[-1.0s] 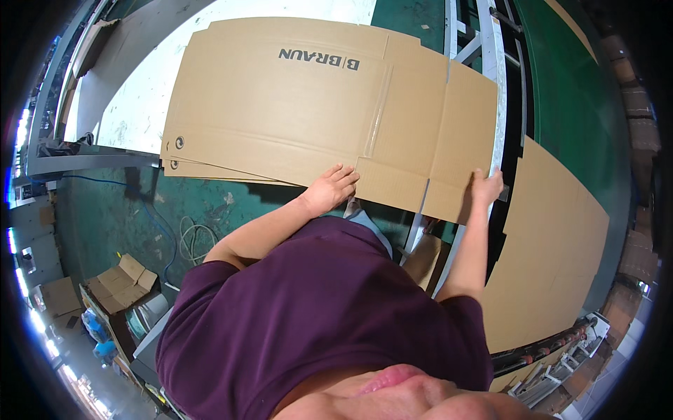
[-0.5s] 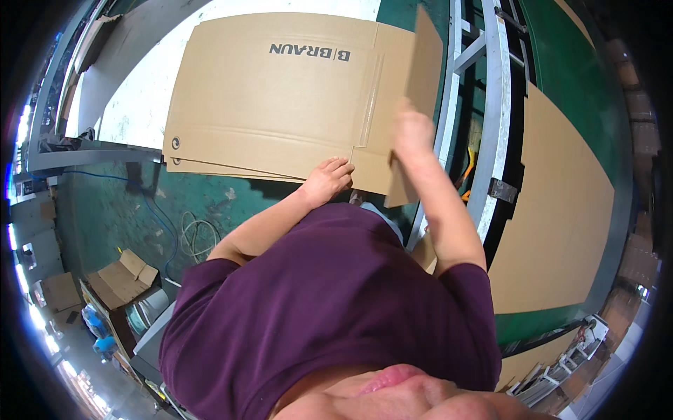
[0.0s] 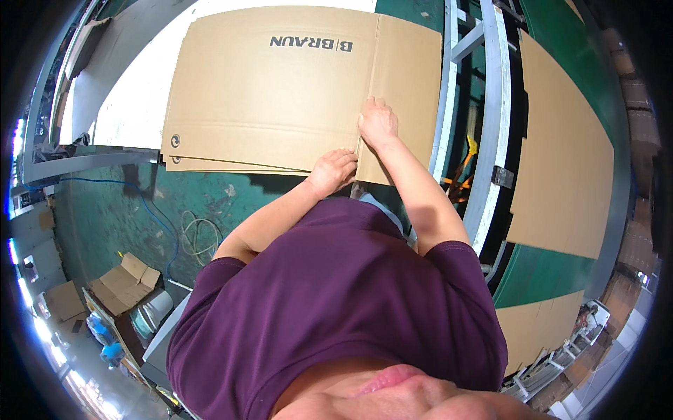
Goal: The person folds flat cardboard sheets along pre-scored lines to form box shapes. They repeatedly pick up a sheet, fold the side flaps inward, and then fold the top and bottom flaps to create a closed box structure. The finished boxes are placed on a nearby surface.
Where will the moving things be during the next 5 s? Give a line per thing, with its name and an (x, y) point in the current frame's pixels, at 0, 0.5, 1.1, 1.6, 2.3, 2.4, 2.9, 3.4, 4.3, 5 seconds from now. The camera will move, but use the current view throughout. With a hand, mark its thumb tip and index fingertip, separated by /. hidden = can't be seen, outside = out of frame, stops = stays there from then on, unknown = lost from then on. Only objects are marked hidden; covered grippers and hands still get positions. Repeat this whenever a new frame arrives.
B|BRAUN printed cardboard sheet: (305, 92) (303, 94) (319, 88) (323, 82) (373, 73) (350, 66) (315, 78) (238, 88) hidden hidden
B|BRAUN printed cardboard sheet: (536, 328) (536, 328) (536, 328) (536, 328) (602, 248) (595, 185) (541, 136) (471, 78) (288, 90) (318, 86)
left hand: (352, 177)/(356, 164) (345, 175)/(353, 157) (327, 167)/(334, 152) (308, 152)/(316, 138) (342, 132)/(353, 123) (333, 133)/(343, 123) (306, 163)/(314, 149) (325, 171)/(332, 154) (339, 191)/(345, 178) (354, 178)/(360, 167)
right hand: (364, 114)/(372, 105) (401, 130)/(425, 123) (436, 169)/(457, 166) (507, 241)/(517, 235) (578, 227)/(577, 236) (545, 201)/(545, 204) (513, 171)/(510, 176) (420, 135)/(427, 120) (276, 153)/(263, 167) (436, 164)/(436, 160)

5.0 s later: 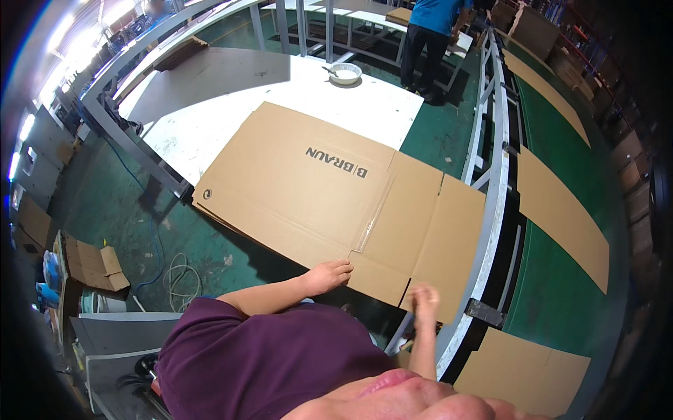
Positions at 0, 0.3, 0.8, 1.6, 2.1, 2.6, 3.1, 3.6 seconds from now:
B|BRAUN printed cardboard sheet: (336, 199) (334, 206) (320, 194) (339, 207) (345, 204) (343, 208) (352, 206) (290, 183)
B|BRAUN printed cardboard sheet: (520, 376) (520, 376) (520, 376) (520, 376) (516, 367) (552, 378) (516, 329) (470, 248)
left hand: (340, 284)/(348, 276) (337, 281)/(343, 276) (340, 283)/(343, 276) (332, 281)/(344, 266) (319, 268)/(333, 252) (314, 263)/(328, 248) (320, 267)/(336, 253) (332, 279)/(343, 262)
right hand: (415, 289)/(416, 287) (461, 283)/(469, 279) (363, 242)/(367, 239) (365, 282)/(369, 274) (440, 417)/(455, 415) outside (472, 355)/(467, 353) (403, 271)/(406, 264)

